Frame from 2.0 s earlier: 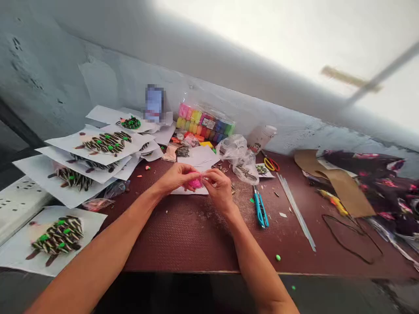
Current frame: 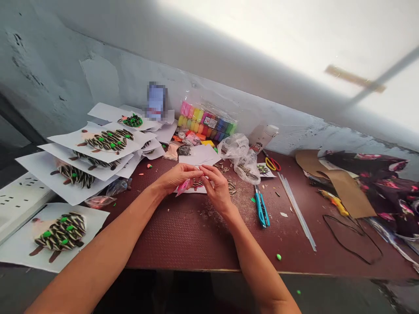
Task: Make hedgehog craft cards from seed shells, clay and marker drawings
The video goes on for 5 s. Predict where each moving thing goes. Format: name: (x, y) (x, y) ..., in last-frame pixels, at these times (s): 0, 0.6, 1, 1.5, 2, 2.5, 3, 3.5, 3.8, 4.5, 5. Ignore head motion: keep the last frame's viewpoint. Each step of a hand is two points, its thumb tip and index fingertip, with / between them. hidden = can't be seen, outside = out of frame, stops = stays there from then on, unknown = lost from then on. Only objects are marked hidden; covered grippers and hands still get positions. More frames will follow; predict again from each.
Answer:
pink clay packet: (185, 185) (183, 182) (186, 185) (172, 163) (178, 157) (189, 166) (192, 171) (192, 173) (193, 173) (192, 175) (193, 177)
left hand: (207, 174)/(200, 181) (203, 170)/(196, 174) (207, 172)/(202, 183) (178, 145)/(180, 152) (179, 152)/(178, 148) (196, 163)/(192, 161) (197, 169)/(194, 164) (199, 171)/(195, 168) (198, 168)/(193, 165) (196, 172)/(196, 169) (201, 172)/(197, 171)
right hand: (201, 176)/(195, 167) (203, 175)/(204, 176) (202, 175)/(200, 174) (205, 174)/(201, 174) (201, 165)/(205, 171) (207, 165)/(206, 166) (203, 171)/(202, 171) (202, 171)/(202, 173) (198, 174)/(201, 173) (199, 175)/(196, 177) (198, 176)/(197, 178)

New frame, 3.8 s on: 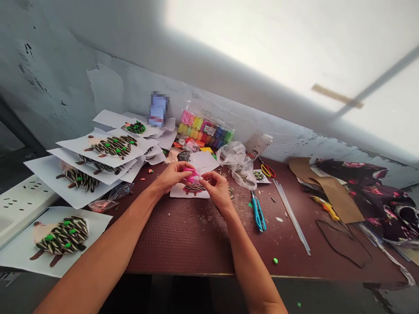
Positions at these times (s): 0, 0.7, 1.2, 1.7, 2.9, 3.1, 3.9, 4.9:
pink clay packet: (193, 178) (192, 180) (193, 181) (191, 181) (189, 182) (187, 181) (188, 173) (187, 154)
left hand: (198, 174)/(194, 171) (196, 177)/(196, 174) (202, 177)/(197, 176) (200, 177)/(196, 175) (202, 176)/(197, 177) (202, 175)/(197, 175) (203, 174)/(198, 171) (183, 158)/(181, 155)
right hand: (198, 179)/(200, 178) (199, 180)/(196, 181) (198, 181)/(197, 183) (199, 180)/(200, 181) (198, 177)/(196, 179) (197, 178)/(193, 179) (201, 176)/(196, 176) (205, 174)/(200, 174)

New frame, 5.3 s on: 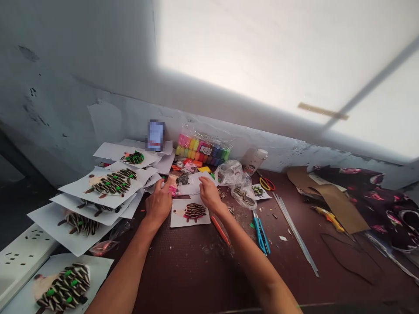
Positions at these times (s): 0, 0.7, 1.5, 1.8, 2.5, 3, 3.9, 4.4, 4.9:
green clay packet: hidden (210, 176) (216, 190) (216, 189) (199, 197) (190, 195) (191, 188) stops
small white card with seed-shell hedgehog: (192, 211) (192, 211) (190, 214) (189, 214) (188, 221) stops
left hand: (168, 190)/(171, 179) (177, 195)/(184, 194) (171, 203)/(175, 203) (169, 205)/(173, 207) (187, 194)/(188, 192) (193, 191)/(187, 194) (196, 195)/(191, 189) (197, 197)/(193, 203) (197, 196)/(192, 202)
right hand: (201, 184)/(197, 179) (214, 177)/(212, 175) (213, 194)/(212, 195) (215, 192)/(214, 193) (200, 201)/(203, 199) (198, 199)/(199, 202) (197, 199)/(199, 201) (202, 196)/(204, 200) (200, 199)/(194, 200)

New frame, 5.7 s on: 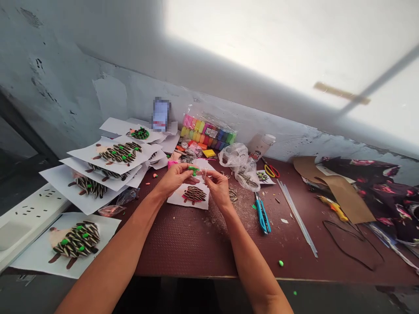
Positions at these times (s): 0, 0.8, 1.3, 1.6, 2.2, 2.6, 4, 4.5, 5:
green clay packet: (194, 171) (194, 177) stops
left hand: (200, 172)/(199, 170) (200, 173)/(198, 172) (200, 177)/(199, 171) (202, 175)/(197, 176) (202, 177)/(195, 175) (202, 177)/(197, 180) (197, 174)/(195, 176) (199, 177)/(197, 180) (204, 178)/(199, 180)
right hand: (202, 175)/(198, 172) (196, 179)/(195, 177) (197, 178)/(197, 179) (198, 178)/(196, 178) (198, 178)/(196, 173) (195, 176)/(197, 181) stops

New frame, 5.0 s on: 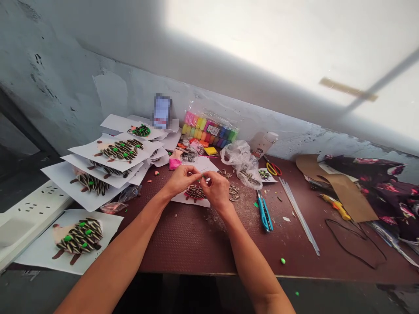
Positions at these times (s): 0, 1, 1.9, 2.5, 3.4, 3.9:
green clay packet: (198, 175) (197, 170) (183, 168) hidden hidden hidden
left hand: (206, 176)/(201, 178) (201, 169)/(195, 169) (189, 161)/(183, 168) (178, 176)/(181, 176) stops
right hand: (202, 178)/(199, 178) (205, 170)/(204, 171) (208, 171)/(208, 172) (208, 175)/(208, 173) (205, 176)/(204, 176) (205, 179)/(202, 177)

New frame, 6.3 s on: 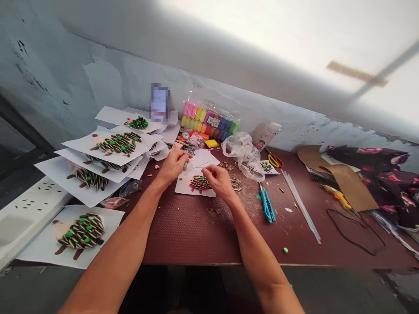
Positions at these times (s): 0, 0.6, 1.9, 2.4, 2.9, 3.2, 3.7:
green clay packet: (186, 165) (195, 163) (199, 171) stops
left hand: (188, 156)/(192, 159) (201, 166)/(198, 162) (204, 169)/(198, 168) (205, 169)/(199, 169) (201, 168)/(198, 168) (205, 169)/(199, 171) (207, 168)/(201, 172)
right hand: (202, 169)/(200, 174) (211, 166)/(210, 172) (202, 171)/(201, 167) (203, 172)/(201, 169) (203, 172)/(203, 173) (199, 172)/(198, 170) (200, 171)/(199, 169)

